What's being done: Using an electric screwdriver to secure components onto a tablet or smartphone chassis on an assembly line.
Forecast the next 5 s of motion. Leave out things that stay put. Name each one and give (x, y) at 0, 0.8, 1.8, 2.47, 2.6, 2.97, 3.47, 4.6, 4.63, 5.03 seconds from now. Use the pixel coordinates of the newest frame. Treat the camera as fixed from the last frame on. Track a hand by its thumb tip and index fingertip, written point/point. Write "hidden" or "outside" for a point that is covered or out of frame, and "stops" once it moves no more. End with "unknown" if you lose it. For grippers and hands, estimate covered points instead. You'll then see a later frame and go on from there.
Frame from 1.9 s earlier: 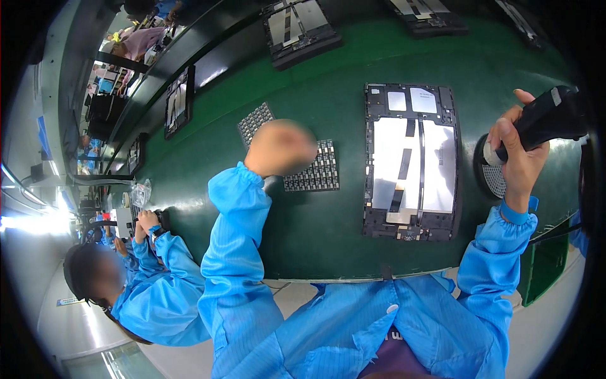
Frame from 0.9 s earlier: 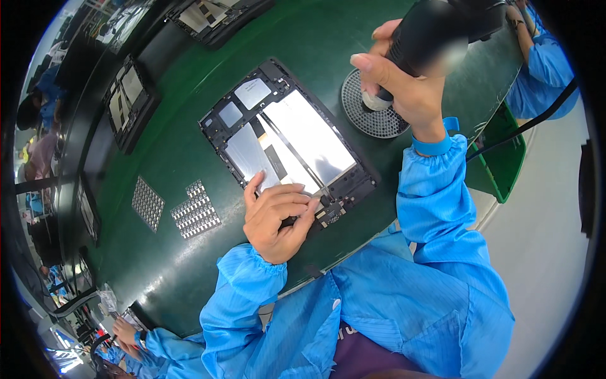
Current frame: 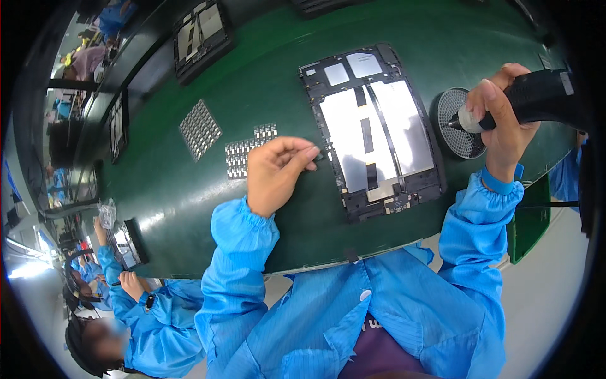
black electric screwdriver: (535, 98) (346, 29) (381, 23) (530, 93) (528, 92) (521, 91) (524, 70) (338, 18) (338, 20) (339, 12)
notched panel of small circuit boards: (244, 154) (244, 154) (270, 152) (263, 139) (264, 135) (258, 133) (255, 144) stops
left hand: (311, 147)/(309, 143) (324, 114)/(315, 114) (270, 143)/(260, 122) (263, 123)/(254, 124) (275, 134)/(267, 132) (279, 134)/(272, 130) (333, 167)/(332, 160) (290, 144)/(296, 136) (290, 144)/(295, 135) (309, 145)/(302, 134)
right hand: (485, 87)/(499, 58) (271, 82)/(284, 43) (293, 80)/(302, 42) (476, 86)/(492, 67) (473, 88)/(490, 68) (466, 88)/(482, 69) (452, 66)/(459, 18) (280, 78)/(284, 43) stops

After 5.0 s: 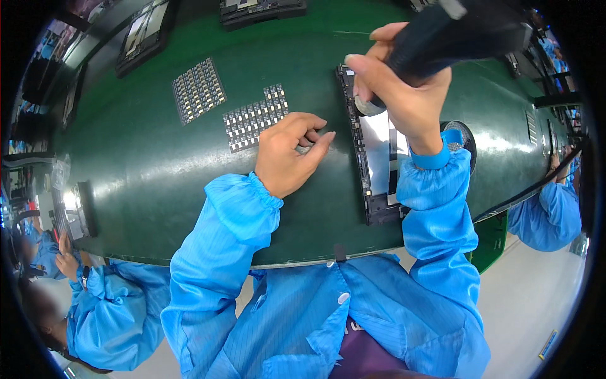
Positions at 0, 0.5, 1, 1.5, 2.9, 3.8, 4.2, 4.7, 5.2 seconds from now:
black electric screwdriver: (440, 40) (455, 59) (462, 66) (530, 107) (517, 145) (542, 153) (529, 137) (474, 67) (465, 66)
open tablet chassis: (383, 147) (383, 147) (383, 147) (393, 135) (365, 6) stops
open tablet chassis: (263, 9) (263, 9) (263, 9) (263, 9) outside (387, 141) stops
left hand: (327, 136)/(324, 123) (348, 135)/(344, 126) (351, 137)/(342, 129) (382, 225)/(397, 205) (176, 32)/(180, 13) (375, 218)/(392, 197) (335, 119)/(337, 110) (350, 108)/(346, 107) (352, 110)/(346, 107)
right hand: (354, 64)/(372, 35) (358, 83)/(380, 41) (361, 88)/(386, 43) (472, 81)/(493, 53) (463, 125)/(486, 110) (516, 126)/(528, 116) (487, 118)/(502, 95) (396, 67)/(415, 38) (397, 82)/(431, 54)

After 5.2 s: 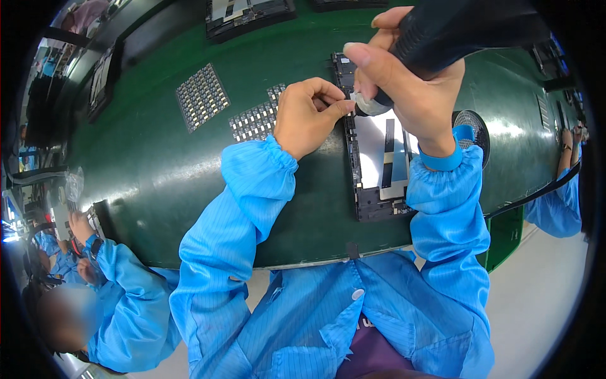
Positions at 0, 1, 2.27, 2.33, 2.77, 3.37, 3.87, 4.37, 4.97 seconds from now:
black electric screwdriver: (445, 36) (418, 34) (534, 119) (531, 119) (525, 111) (413, 20) (413, 13) (414, 14) (492, 105)
open tablet chassis: (383, 140) (383, 140) (383, 140) (383, 140) (383, 140) (383, 140) (383, 140) (381, 129) outside
left hand: (347, 104)/(341, 101) (339, 104)/(333, 108) (320, 134)/(320, 131) (322, 139)/(324, 137) (322, 155)/(326, 153) (340, 143)/(338, 136) (333, 135)/(343, 129) (382, 216)/(394, 198) (304, 29)/(305, 16)
right hand: (371, 67)/(403, 29) (327, 66)/(341, 33) (499, 101)/(511, 94) (498, 101)/(508, 94) (489, 98)/(500, 90) (346, 33)/(366, 13) (369, 53)/(386, 18) (345, 32)/(362, 11) (435, 100)/(452, 77)

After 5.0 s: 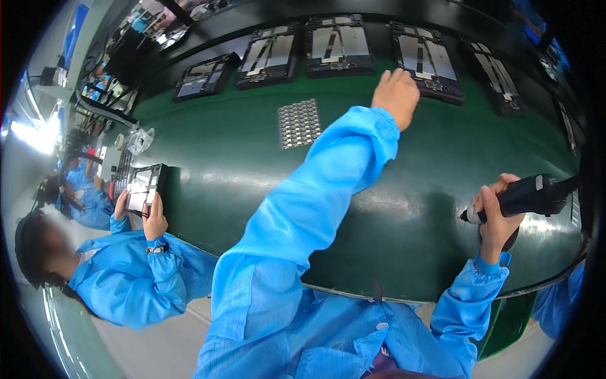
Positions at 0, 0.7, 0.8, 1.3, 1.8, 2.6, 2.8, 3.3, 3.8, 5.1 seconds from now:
black electric screwdriver: (526, 197) (525, 190) (545, 198) (561, 223) (556, 215) (528, 166) (502, 143) (485, 133) (490, 141) (546, 218)
open tablet chassis: (426, 61) (255, 72) stops
open tablet chassis: (338, 45) (332, 35) (354, 50) (437, 195) (437, 210) stops
notched panel of small circuit boards: (352, 165) (352, 165) (352, 165) (352, 165) (352, 165) (352, 165) (352, 165) (352, 165) (358, 166) (311, 168)
left hand: (401, 97)/(404, 85) (290, 45)/(285, 25) (293, 61)/(292, 43) (407, 246)/(430, 220) (429, 211)/(437, 205) (417, 172)/(413, 167) (420, 175)/(415, 171) (418, 172)/(410, 169) (362, 141)/(348, 125) (386, 204)/(391, 205)
right hand: (486, 187)/(503, 170) (482, 192)/(506, 160) (498, 195)/(522, 169) (536, 203)/(548, 197) (530, 199)/(541, 194) (477, 155)/(496, 133) (453, 137)/(470, 118) (434, 132)/(452, 110) (427, 144)/(443, 134) (517, 201)/(532, 195)

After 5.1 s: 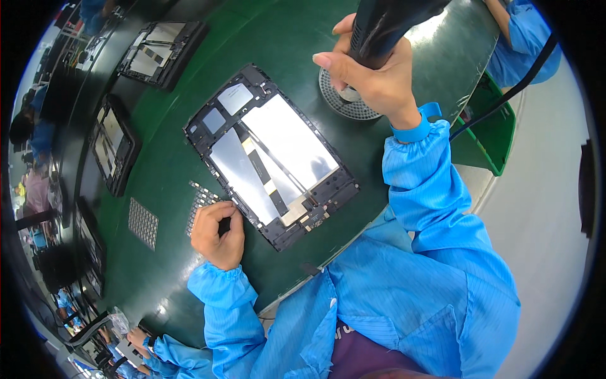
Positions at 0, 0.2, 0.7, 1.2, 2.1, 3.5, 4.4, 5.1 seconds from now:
black electric screwdriver: (383, 27) (385, 13) (156, 108) (162, 105) (311, 83) outside (399, 0) (187, 42)
open tablet chassis: (272, 156) (272, 156) (272, 156) (272, 156) (238, 64) (117, 126) stops
open tablet chassis: (161, 52) (161, 52) (161, 52) (161, 52) (161, 52) (238, 168) (282, 113) (266, 141)
left hand: (231, 210)/(229, 211) (239, 211)/(237, 212) (196, 199)/(193, 195) (188, 205)/(187, 198) (264, 135)/(253, 115) (266, 239)/(250, 211) (332, 180)/(343, 169) (221, 135)/(220, 135)
right hand: (320, 61)/(332, 31) (314, 55)/(327, 24) (142, 160)/(139, 122) (157, 160)/(149, 131) (247, 124)/(246, 63) (316, 27)/outside (343, 24)/(353, 4) (158, 102)/(166, 64)

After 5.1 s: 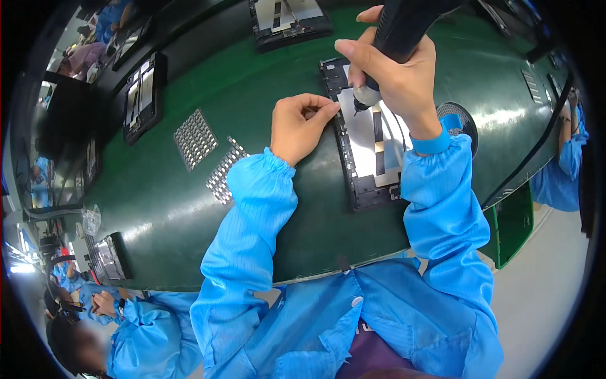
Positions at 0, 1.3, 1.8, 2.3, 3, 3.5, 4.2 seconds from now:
black electric screwdriver: (402, 28) (342, 38) (413, 24) (519, 103) (493, 91) (355, 24) (339, 26)
notched panel of small circuit boards: (224, 173) (224, 173) (224, 173) (243, 183) (243, 178) stops
left hand: (334, 107)/(330, 107) (330, 106)/(332, 109) (300, 119)/(293, 111) (254, 155)/(238, 146) (277, 161)/(269, 165) (321, 170)/(319, 164) (322, 176)/(323, 167)
right hand: (349, 45)/(365, 24) (299, 62)/(313, 41) (349, 49)/(358, 17) (473, 92)/(486, 79) (449, 89)/(462, 76) (306, 40)/(322, 15) (292, 52)/(308, 32)

